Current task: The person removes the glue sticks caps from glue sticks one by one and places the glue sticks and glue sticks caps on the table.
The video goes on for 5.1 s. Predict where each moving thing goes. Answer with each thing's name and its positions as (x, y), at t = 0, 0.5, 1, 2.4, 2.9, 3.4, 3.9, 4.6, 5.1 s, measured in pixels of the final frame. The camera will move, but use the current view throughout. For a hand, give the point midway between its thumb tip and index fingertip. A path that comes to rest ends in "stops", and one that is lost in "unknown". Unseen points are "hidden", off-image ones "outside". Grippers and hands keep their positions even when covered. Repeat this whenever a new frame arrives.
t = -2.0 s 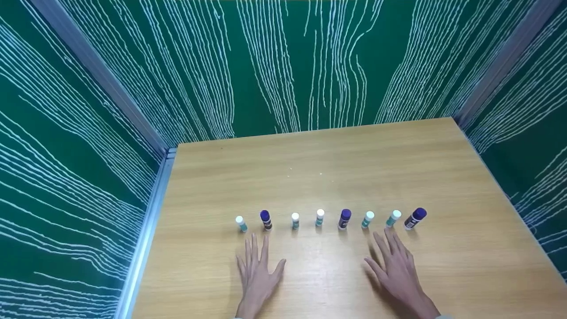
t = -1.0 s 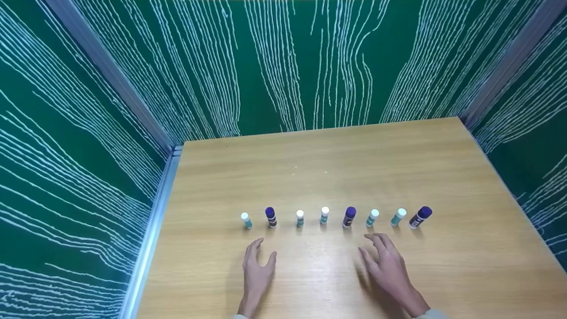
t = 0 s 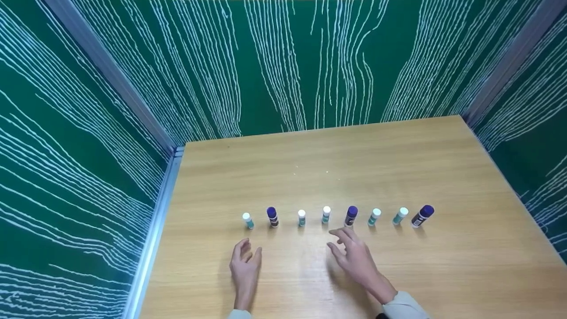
small teal glue stick: (249, 222) (249, 222) (249, 222) (249, 222) (248, 222) (249, 225) (249, 225) (253, 226) (259, 230)
small white glue stick cap: (246, 215) (246, 215) (246, 215) (246, 215) (246, 216) (247, 219) (250, 219) (256, 218) (264, 220)
left hand: (266, 242) (263, 238) (259, 233) (259, 223) (258, 220) (259, 223) (259, 223) (265, 224) (271, 228)
right hand: (340, 237) (320, 233) (311, 233) (267, 221) (257, 216) (257, 220) (259, 219) (261, 218) (269, 221)

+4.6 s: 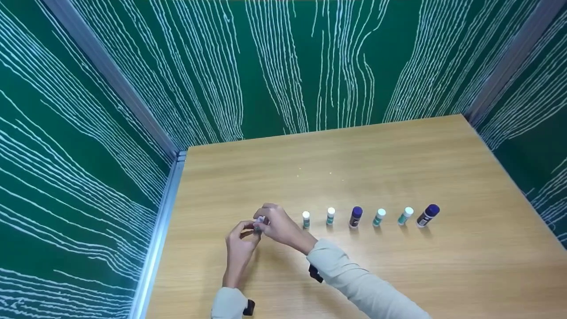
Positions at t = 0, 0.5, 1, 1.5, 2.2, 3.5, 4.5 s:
small teal glue stick: (258, 228) (264, 232) (271, 240) (282, 248) (290, 260) (292, 260) (268, 244)
small white glue stick cap: (260, 220) (269, 222) (278, 231) (292, 240) (302, 254) (312, 258) (341, 257)
left hand: (270, 226) (276, 230) (284, 237) (296, 245) (305, 258) (304, 258) (280, 242)
right hand: (266, 220) (273, 223) (283, 232) (297, 241) (309, 254) (322, 257) (348, 256)

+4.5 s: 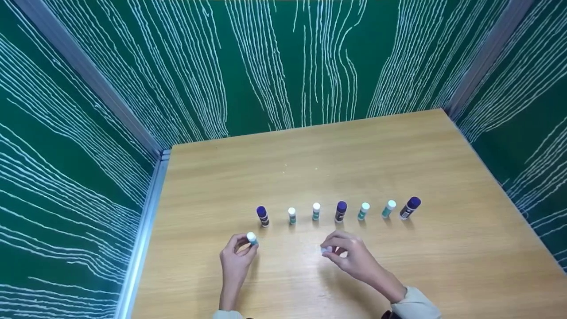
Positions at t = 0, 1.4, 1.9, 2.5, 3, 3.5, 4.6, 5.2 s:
small teal glue stick: (253, 241) (235, 224) stops
small white glue stick cap: (326, 251) (356, 258) (358, 260) (359, 258) (358, 258) hidden hidden hidden
left hand: (266, 239) (248, 222) (249, 222) (248, 223) (251, 235) (260, 237) (270, 229) (272, 223)
right hand: (332, 250) (361, 257) (363, 258) (364, 257) (365, 254) (364, 249) (331, 228) (315, 220)

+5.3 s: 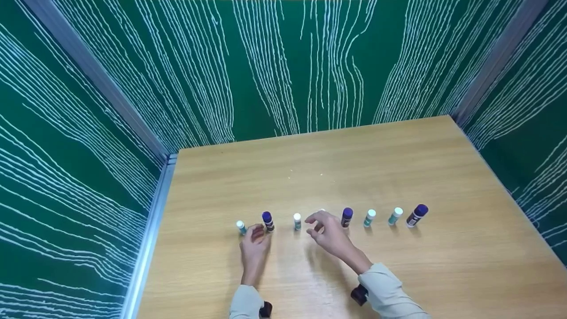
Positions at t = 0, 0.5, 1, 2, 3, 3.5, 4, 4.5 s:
purple glue stick cap: (267, 215) (267, 215) (267, 215) (267, 216) (269, 214) (272, 214) (277, 216) (280, 219)
right hand: (318, 225) (307, 221) (295, 217) (275, 215) (276, 213) (278, 213) (282, 216) (285, 218)

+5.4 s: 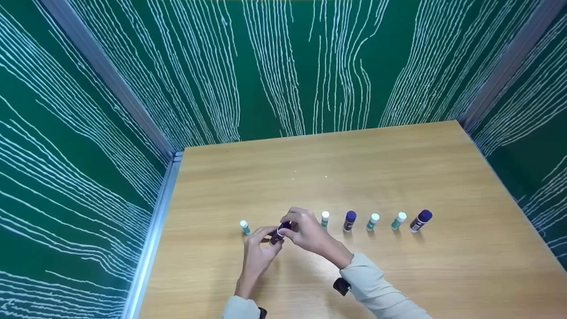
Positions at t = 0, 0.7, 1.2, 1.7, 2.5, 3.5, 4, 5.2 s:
purple glue stick: (277, 237) (279, 238) (281, 239) (283, 241) (285, 243) (287, 246) (286, 247) (283, 249)
purple glue stick cap: (285, 226) (288, 228) (291, 229) (293, 230) (295, 232) (297, 237) stops
left hand: (293, 233) (295, 234) (297, 236) (299, 238) (301, 240) (302, 245) (301, 245) (298, 247)
right hand: (291, 226) (293, 228) (297, 229) (298, 231) (301, 232) (303, 237) stops

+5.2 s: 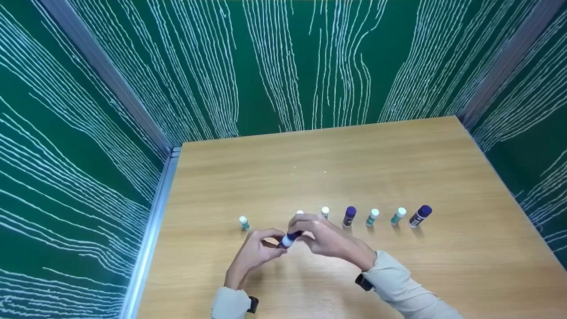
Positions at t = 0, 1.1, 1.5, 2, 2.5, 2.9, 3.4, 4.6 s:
purple glue stick: (283, 245) (273, 235) (270, 230) (267, 226) stops
purple glue stick cap: (294, 235) (310, 229) (316, 232) (324, 237) (329, 245) (336, 254) (341, 262) (346, 273)
left hand: (299, 242) (287, 233) (284, 229) (281, 225) (280, 222) stops
right hand: (304, 234) (318, 229) (324, 232) (332, 237) (337, 245) (343, 255) (349, 262) (351, 273)

